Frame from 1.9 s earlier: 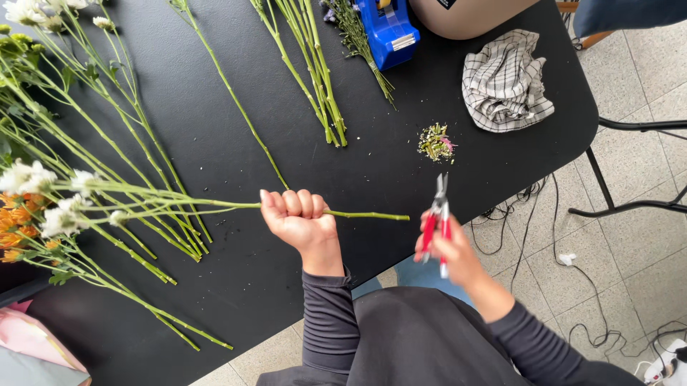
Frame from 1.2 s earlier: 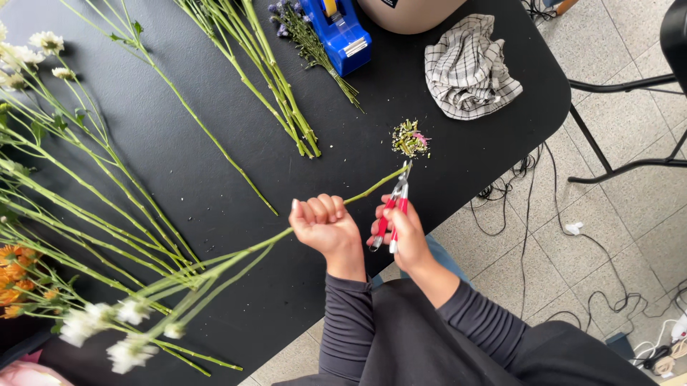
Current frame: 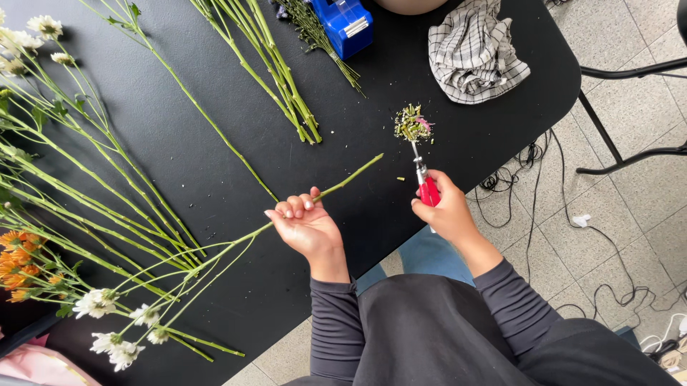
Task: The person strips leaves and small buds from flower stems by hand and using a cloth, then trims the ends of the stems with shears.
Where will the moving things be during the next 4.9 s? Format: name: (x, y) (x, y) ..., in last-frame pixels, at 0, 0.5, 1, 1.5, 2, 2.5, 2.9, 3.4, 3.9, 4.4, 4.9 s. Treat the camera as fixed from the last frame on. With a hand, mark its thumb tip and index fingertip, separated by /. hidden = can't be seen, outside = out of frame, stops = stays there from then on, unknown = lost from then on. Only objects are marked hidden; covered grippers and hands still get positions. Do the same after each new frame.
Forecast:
red-handled shears: (425, 182) (423, 165) (408, 199) (403, 188) (405, 183) (408, 182) (407, 182) (406, 182) (409, 180) (397, 179) (402, 181)
white flower stem with bare branches: (245, 238) (256, 232) (270, 229) (269, 222) (275, 225) stops
left hand: (267, 211)/(290, 219) (273, 214)/(289, 216) (296, 199)/(313, 195) (365, 171)/(357, 161) (366, 173)/(368, 165) stops
right hand: (414, 202)/(423, 176) (421, 189)/(416, 150) (408, 224)/(409, 201) (402, 216)/(409, 191) (410, 208)/(418, 186) (417, 203)/(418, 180) (415, 203)/(416, 180) (412, 203)/(415, 182) (415, 201)/(417, 181) (405, 200)/(411, 201) (393, 197)/(397, 184)

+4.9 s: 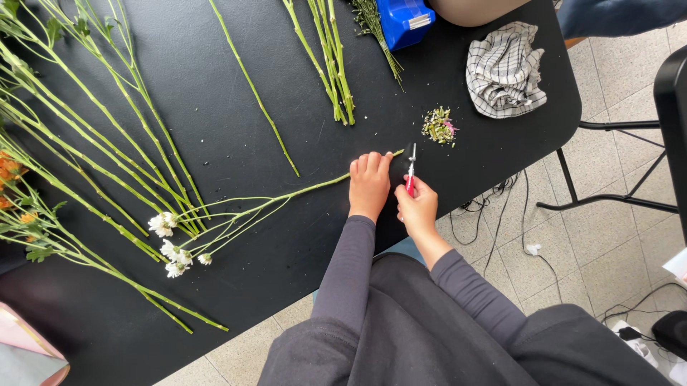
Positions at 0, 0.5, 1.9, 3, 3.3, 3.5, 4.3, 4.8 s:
red-handled shears: (411, 176) (416, 185) (449, 222) (459, 223) (460, 224) (457, 224) (410, 207) (433, 167)
white flower stem with bare branches: (283, 197) (283, 198) (290, 207) (273, 181) (268, 175) (267, 176) (254, 200) (289, 220)
left hand: (385, 161)/(389, 157) (390, 162)/(391, 156) (423, 184)/(429, 173) (417, 195)/(422, 189) (409, 196)/(417, 189) (407, 198)/(417, 190) (388, 175)/(395, 169) (400, 168)/(404, 160)
right hand: (400, 189)/(404, 179) (405, 205)/(418, 181) (443, 251)/(444, 212) (473, 255)/(458, 210) (474, 256)/(457, 210) (472, 255)/(454, 210) (404, 234)/(408, 217) (424, 191)/(441, 179)

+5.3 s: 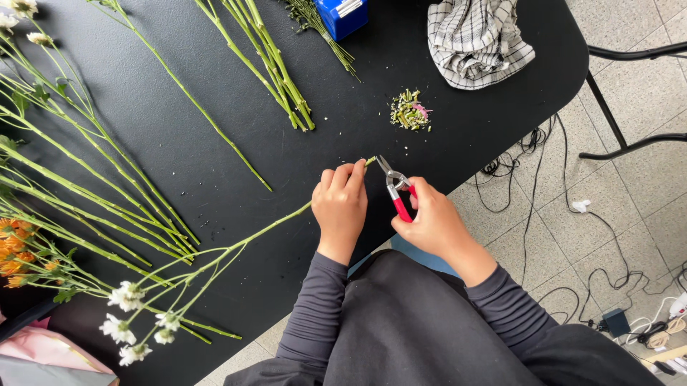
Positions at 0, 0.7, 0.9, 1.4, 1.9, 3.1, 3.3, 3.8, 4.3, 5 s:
red-handled shears: (398, 190) (414, 182) (407, 184) (397, 189) (398, 188) (393, 187) (380, 195) (352, 203) (337, 212) (328, 228)
white flower stem with bare branches: (247, 241) (223, 240) (225, 237) (232, 241) (234, 235) (191, 68) (183, 63) (170, 73) stops
white flower stem with long branches: (105, 134) (105, 134) (105, 134) (105, 134) (105, 134) (105, 134) (105, 134) (112, 137) (108, 142) (85, 158)
left hand: (359, 173)/(362, 162) (362, 180)/(368, 171) (361, 181)/(367, 172) (360, 177)/(363, 168) (361, 173)/(364, 164) (262, 160)/(259, 162) (262, 160)/(257, 159) (180, 175)/(163, 174) (171, 177)/(177, 166) (141, 193)/(149, 178)
right hand: (399, 219)/(405, 192) (409, 209)/(426, 193) (405, 215)/(415, 190) (396, 219)/(407, 186) (398, 215)/(408, 180) (386, 215)/(401, 187) (372, 223)/(387, 196) (347, 231)/(357, 205) (335, 240)/(343, 212) (329, 254)/(329, 231)

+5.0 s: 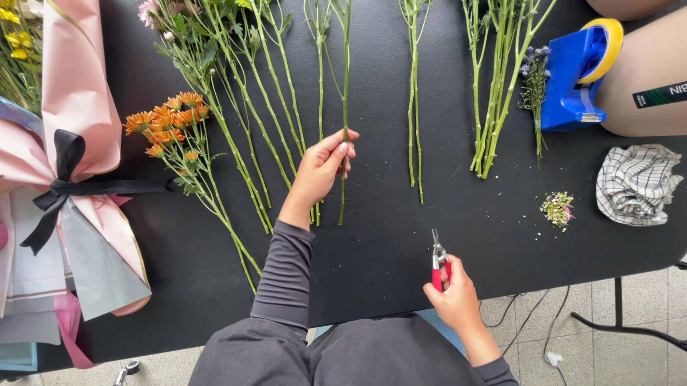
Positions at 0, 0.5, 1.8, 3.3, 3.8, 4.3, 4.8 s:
red-handled shears: (440, 262) (441, 262) (391, 139) (342, 75) (321, 65) (332, 62) (354, 43)
white flower stem with long branches: (346, 96) (332, 111) (309, 114) (330, 111) (331, 110) (312, 113) (336, 113)
white flower stem with small leaves: (321, 96) (321, 96) (321, 96) (321, 96) (339, 105) (343, 108) (360, 104)
left hand: (346, 146)/(359, 138) (328, 160)/(340, 152) (309, 155)/(300, 177) (333, 165)/(324, 184) (334, 159)/(324, 177) (316, 153)/(310, 173) (336, 170)/(327, 190)
right hand: (431, 285)/(437, 265) (433, 287)/(440, 266) (385, 165)/(390, 135) (338, 94)/(332, 37) (335, 100)/(334, 39) (337, 100)/(345, 41) (348, 73)/(366, 14)

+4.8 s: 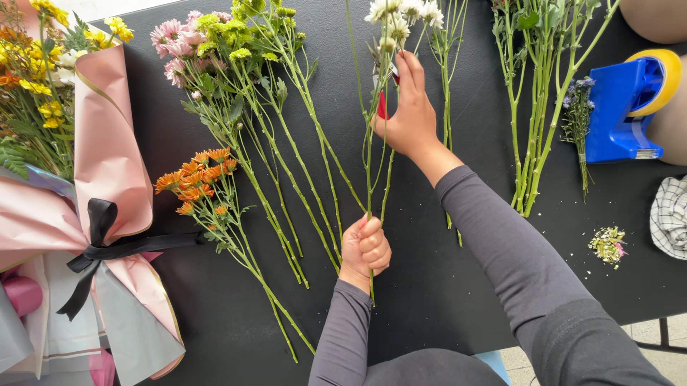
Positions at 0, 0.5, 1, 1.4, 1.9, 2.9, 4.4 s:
red-handled shears: (383, 86) (375, 101) (389, 109) (394, 117) (391, 120) (468, 273) (599, 291)
white flower stem with long branches: (368, 161) (340, 157) (336, 162) (329, 152) (323, 154) (363, 172) (537, 332)
white flower stem with small leaves: (393, 150) (389, 157) (387, 163) (383, 164) (399, 170) (380, 161) (380, 161)
left hand: (369, 216)/(360, 236) (332, 208)/(345, 235) (334, 212)/(343, 211) (329, 211)/(338, 206) (326, 211)/(335, 206) (369, 214)/(376, 231) (553, 299)/(562, 298)
right hand: (378, 116)/(396, 56) (374, 134)/(385, 73) (393, 140)/(385, 87) (401, 153)/(387, 103) (402, 160)/(390, 103) (454, 282)/(457, 259) (596, 287)/(579, 269)

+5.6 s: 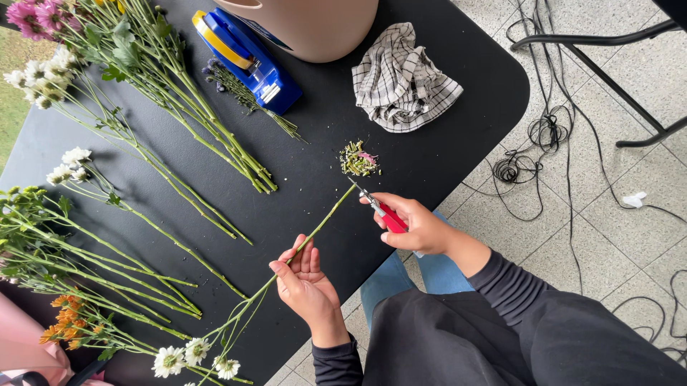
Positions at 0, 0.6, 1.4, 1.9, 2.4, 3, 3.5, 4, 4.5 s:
red-handled shears: (384, 212) (403, 161) (401, 171) stops
white checked cloth: (404, 80) (404, 80) (354, 104) (271, 270) (234, 290) (225, 284) (237, 266) (223, 282) (242, 284)
white flower stem with long branches: (263, 289) (250, 298) (179, 335) (104, 253) (70, 251) (59, 215) (98, 206) (42, 218) (15, 227)
left hand: (273, 264)/(294, 250) (269, 262)/(291, 246) (273, 275)/(261, 251) (222, 292)/(214, 258) (118, 281)/(179, 274) (97, 229)/(149, 223) (134, 215)/(162, 223) (78, 215)/(109, 221) (63, 236)/(99, 231)
right hand: (382, 237)/(361, 202) (392, 178)/(426, 136) (387, 124)/(386, 89) (251, 327)/(226, 255) (203, 327)/(205, 294) (183, 307)/(184, 273) (213, 290)/(203, 265) (203, 305)/(197, 272) (210, 307)/(211, 275)

